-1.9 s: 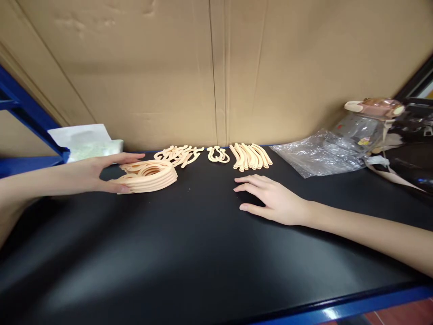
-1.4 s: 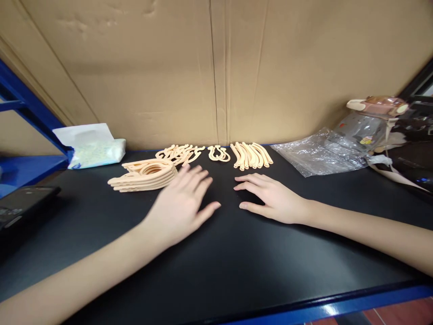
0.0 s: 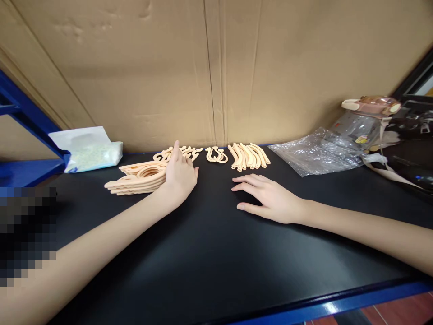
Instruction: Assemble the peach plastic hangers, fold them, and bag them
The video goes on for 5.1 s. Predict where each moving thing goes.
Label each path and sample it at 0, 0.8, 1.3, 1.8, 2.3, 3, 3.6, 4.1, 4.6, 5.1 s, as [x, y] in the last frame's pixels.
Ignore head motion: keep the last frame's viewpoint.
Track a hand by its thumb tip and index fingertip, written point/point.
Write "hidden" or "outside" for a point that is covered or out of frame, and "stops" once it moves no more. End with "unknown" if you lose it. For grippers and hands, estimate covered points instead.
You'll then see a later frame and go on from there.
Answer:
peach wavy hanger end piece: hidden [192, 159] [214, 187] [219, 192] [222, 199] [222, 199] [222, 199] [222, 199] [222, 199] [218, 197]
peach wavy hanger end piece: hidden hidden hidden hidden hidden hidden [193, 152] [216, 189] [218, 197] [229, 215]
left hand: [197, 168]/[190, 161] [202, 178]/[211, 162] [208, 194]/[216, 185] [209, 196]/[216, 194] [191, 173]/[191, 172] [192, 171]/[188, 166] [197, 170]/[198, 151] [216, 202]/[214, 182] [216, 203]/[220, 199] [219, 204]/[215, 195]
right hand: [239, 208]/[233, 194] [239, 208]/[233, 194] [238, 206]/[234, 184] [238, 202]/[234, 190] [239, 202]/[237, 193] [239, 202]/[237, 194] [240, 202]/[236, 194] [240, 201]/[236, 193] [239, 200]/[232, 189] [241, 198]/[235, 187]

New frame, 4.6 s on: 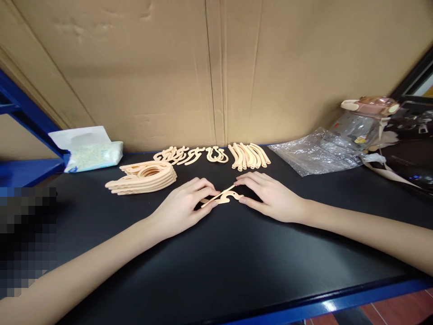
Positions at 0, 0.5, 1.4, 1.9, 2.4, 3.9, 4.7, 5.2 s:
peach wavy hanger end piece: [219, 196] [230, 214] [227, 198] [230, 204] [232, 215] [229, 211] stops
peach curved hanger arm: hidden hidden [262, 155] [270, 154] [282, 175] [226, 189] [222, 189] [227, 188]
peach curved hanger arm: hidden hidden [257, 156] [267, 156] [279, 178] [226, 194] [225, 193] [230, 193]
left hand: [217, 202]/[221, 199] [221, 203]/[216, 194] [215, 205]/[228, 204] [218, 209]/[231, 209] [221, 215]/[238, 211] [221, 209]/[232, 193] [211, 176]/[215, 174] [223, 159]/[223, 160]
right hand: [240, 199]/[233, 188] [242, 198]/[236, 187] [266, 155]/[262, 159] [270, 160]/[280, 168] [293, 188]/[294, 198] [243, 198]/[234, 200] stops

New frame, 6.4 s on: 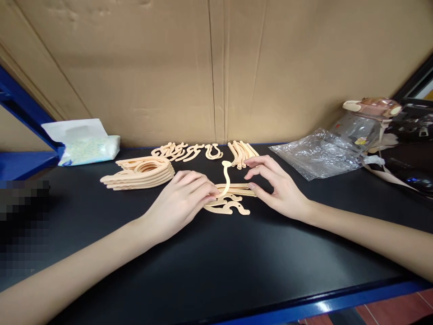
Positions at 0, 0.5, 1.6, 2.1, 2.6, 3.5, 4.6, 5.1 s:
peach curved hanger arm: [228, 185] [228, 185] [228, 185] [228, 185] [222, 186] [195, 194] [195, 196] [202, 197]
peach hanger hook: [227, 181] [228, 194] [233, 169] [244, 168] [241, 167] [232, 168] [231, 165] [227, 174]
left hand: [214, 194]/[216, 195] [216, 201]/[221, 197] [194, 188]/[208, 195] [207, 189]/[207, 187] [211, 190]/[206, 192] [197, 166]/[197, 177] [222, 205]/[217, 210] [227, 212]/[227, 213]
right hand: [252, 184]/[247, 181] [249, 192]/[233, 188] [247, 185]/[240, 179] [249, 181]/[248, 179] [247, 185]/[249, 185] [245, 188]/[237, 182] [241, 196]/[232, 195] [237, 205]/[232, 203]

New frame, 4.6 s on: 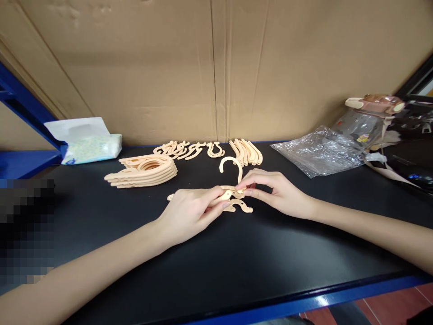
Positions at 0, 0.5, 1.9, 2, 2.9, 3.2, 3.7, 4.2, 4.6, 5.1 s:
peach curved hanger arm: [200, 193] [206, 194] [203, 195] [203, 195] [195, 188] [195, 189] [190, 195] [185, 200] [187, 207] [191, 211]
peach hanger hook: [235, 162] [232, 170] [240, 168] [240, 169] [206, 147] [207, 154] [206, 154] [205, 155] [215, 163] [220, 166]
left hand: [226, 202]/[221, 206] [231, 208]/[231, 209] [234, 208]/[227, 210] [234, 209]/[226, 211] [209, 182]/[208, 178] [212, 187]/[209, 183] [214, 188]/[209, 187] [207, 180]/[211, 180] [213, 186]/[217, 189] [217, 194]/[224, 197]
right hand: [244, 193]/[235, 192] [241, 201]/[236, 199] [243, 206]/[235, 207] [243, 207]/[236, 209] [245, 189]/[241, 187] [244, 189]/[238, 190] [252, 177]/[247, 186] [244, 187]/[244, 192] stops

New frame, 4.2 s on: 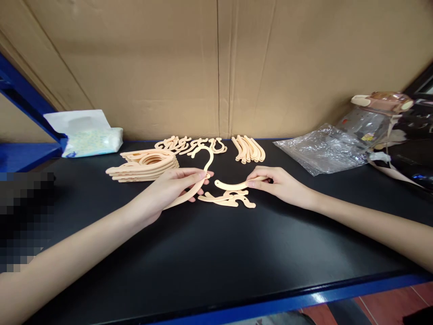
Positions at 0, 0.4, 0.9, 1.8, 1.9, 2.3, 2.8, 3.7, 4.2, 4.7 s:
peach curved hanger arm: [187, 195] [190, 202] [195, 206] [198, 202] [197, 201] [203, 195] [214, 164] [236, 186] [241, 178] [246, 175]
peach curved hanger arm: [239, 186] [241, 186] [242, 188] [244, 187] [243, 188] [244, 176] [251, 159] [297, 187] [302, 187] [304, 188]
peach hanger hook: [208, 150] [219, 158] [224, 161] [226, 158] [223, 157] [215, 142] [232, 128] [256, 144] [269, 153] [271, 151]
left hand: [210, 175]/[214, 175] [216, 181]/[220, 184] [221, 189]/[228, 192] [222, 190]/[225, 189] [222, 189]/[224, 188] [220, 183]/[221, 167] [205, 173]/[210, 165] [232, 191]/[239, 189] [227, 204]/[215, 197] [216, 201]/[209, 200]
right hand: [247, 183]/[247, 188] [247, 184]/[246, 187] [247, 186]/[247, 188] [249, 184]/[249, 187] [249, 183]/[250, 187] [250, 171]/[255, 181] [262, 158]/[266, 168] [248, 190]/[235, 187] [251, 180]/[242, 178] [253, 178]/[248, 177]

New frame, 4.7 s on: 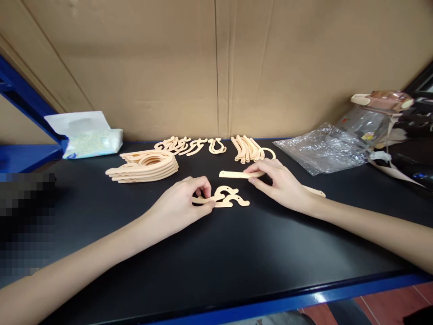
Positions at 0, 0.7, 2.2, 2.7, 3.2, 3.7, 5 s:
peach wavy hanger end piece: [217, 195] [206, 189] [211, 191] [215, 194] [215, 195] [213, 196] [213, 177]
peach curved hanger arm: [244, 175] [247, 180] [244, 187] [244, 188] [243, 189] [242, 190] [233, 191]
peach curved hanger arm: [302, 188] [303, 187] [297, 184] [295, 182] [293, 180] [291, 176] [285, 179]
peach hanger hook: [269, 151] [269, 150] [266, 147] [265, 146] [263, 152] [261, 155] [251, 165]
left hand: [215, 201]/[208, 201] [219, 189]/[196, 193] [225, 202]/[206, 199] [222, 197]/[209, 202] [223, 197]/[205, 202] [221, 197]/[206, 201] [202, 179]/[209, 187]
right hand: [251, 178]/[247, 177] [246, 183]/[251, 182] [244, 190]/[250, 188] [244, 192]/[251, 190] [244, 194]/[249, 192] [243, 195]/[249, 192] [249, 180]/[251, 186]

